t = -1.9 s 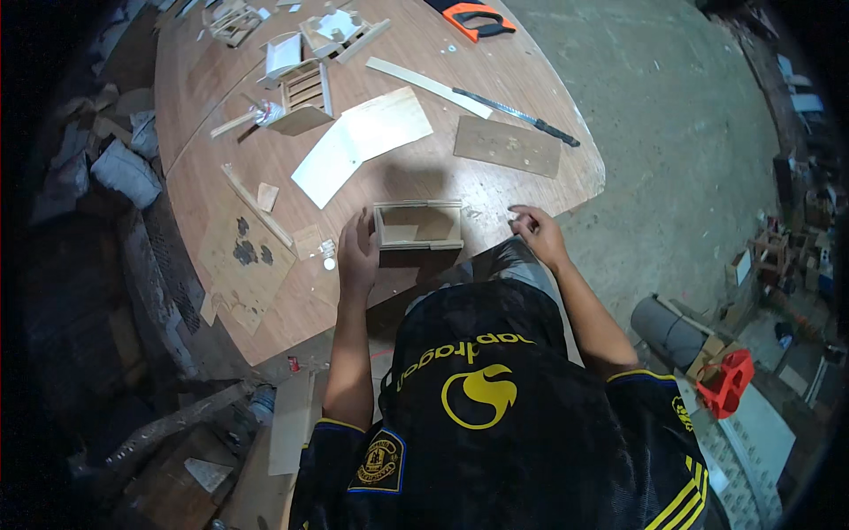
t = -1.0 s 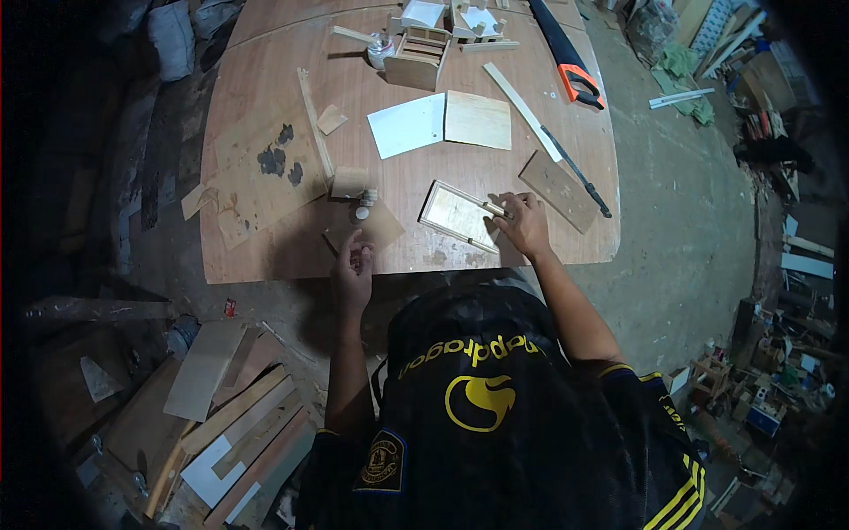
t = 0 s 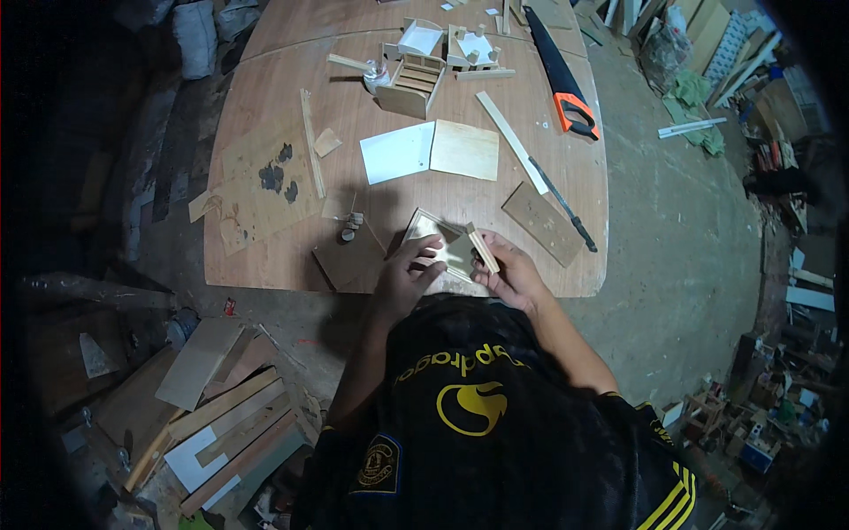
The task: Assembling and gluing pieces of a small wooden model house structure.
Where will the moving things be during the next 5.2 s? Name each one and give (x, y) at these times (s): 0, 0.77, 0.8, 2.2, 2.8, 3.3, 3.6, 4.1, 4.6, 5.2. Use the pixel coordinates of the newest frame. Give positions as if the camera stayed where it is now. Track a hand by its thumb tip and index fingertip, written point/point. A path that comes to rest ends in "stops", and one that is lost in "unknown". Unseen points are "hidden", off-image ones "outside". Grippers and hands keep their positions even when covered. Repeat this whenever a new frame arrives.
small square plywood piece: (483, 248) (478, 236) (479, 242) (456, 241) (451, 230) (449, 237) (448, 241) hidden hidden (382, 241)
brown sanding board with dark spots: (543, 224) (543, 224) (543, 224) (483, 181) (499, 151) (487, 204) (490, 194) (477, 244) (463, 248) (509, 202)
left hand: (440, 266)/(437, 241) (489, 249)/(468, 226) (487, 249)/(468, 226) (447, 242)/(440, 219) (434, 232)/(433, 222) (435, 233)/(436, 222) (444, 234)/(439, 222) (437, 254)/(448, 234) (476, 266)/(477, 247) (363, 233)/(386, 234)
right hand: (489, 240)/(476, 237) (490, 223)/(479, 228) (489, 228)/(477, 233) (534, 257)/(516, 204) (529, 222)/(521, 177) (536, 240)/(526, 205) (538, 233)/(530, 196) (534, 296)/(512, 255) (526, 289)/(495, 250) (510, 227)/(513, 190)

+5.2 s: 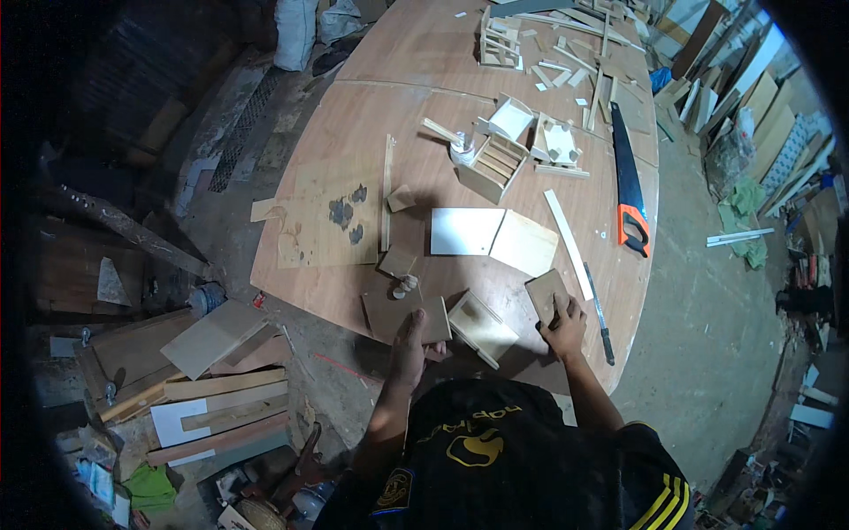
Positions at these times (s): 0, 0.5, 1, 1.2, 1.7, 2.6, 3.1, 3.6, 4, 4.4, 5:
small square plywood piece: (432, 321) (365, 270) (329, 278) (344, 267) (360, 254) (360, 252) (398, 186) (452, 136) (442, 149) stops
plastic glue cup: (462, 152) (462, 152) (462, 152) (462, 152) (462, 152) (450, 143) (443, 128) (453, 126) (455, 139) (453, 148) (446, 142)
wooden glue applicator stick: (468, 136) (468, 136) (463, 134) (462, 138) (456, 131) (444, 124) (479, 127) (504, 124) (499, 115) (494, 118) (487, 117)
left hand: (418, 310)/(437, 314) (348, 259)/(369, 267) (313, 270)/(331, 273) (325, 255)/(345, 260) (347, 242)/(366, 247) (347, 240)/(365, 248) (410, 187)/(408, 179) (468, 142)/(444, 136) (456, 156)/(438, 145) (455, 167)/(439, 149) (453, 159)/(437, 141)
right hand: (545, 325)/(558, 293) (482, 151)/(499, 140) (471, 120)/(480, 124) (474, 120)/(484, 125) (465, 115)/(476, 117) (459, 127)/(461, 122) (518, 129)/(513, 128) (553, 143)/(543, 139) (547, 131)/(538, 127) (541, 130)/(533, 128) (535, 128)/(525, 125)

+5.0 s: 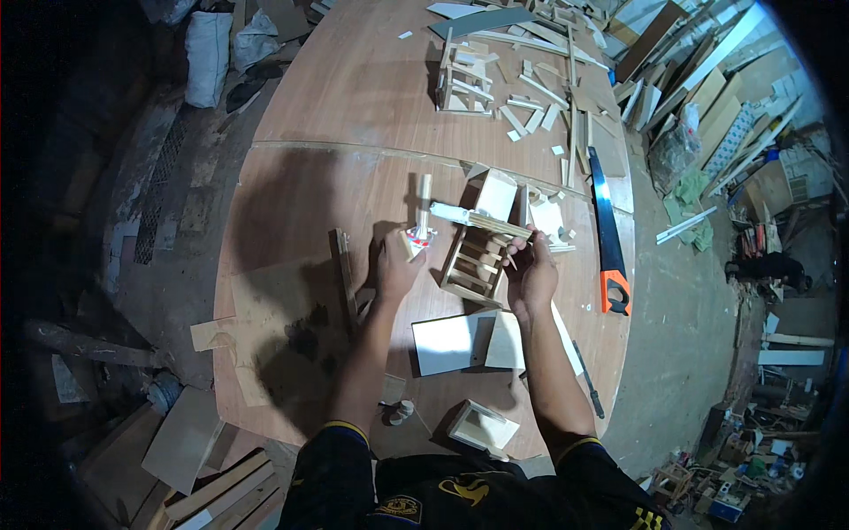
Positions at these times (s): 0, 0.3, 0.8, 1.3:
small square plywood piece: (407, 245) (393, 282) (398, 291) (408, 291)
plastic glue cup: (419, 241) (403, 266) (402, 275) (408, 273)
wooden glue applicator stick: (482, 221) (451, 244) (447, 276) (446, 301)
left hand: (425, 252)/(402, 232) (420, 278)/(387, 265) (424, 283)/(390, 275) (421, 284)/(398, 277)
right hand: (543, 234)/(528, 227) (510, 240)/(493, 238) (492, 279)/(479, 273) (473, 319)/(459, 302)

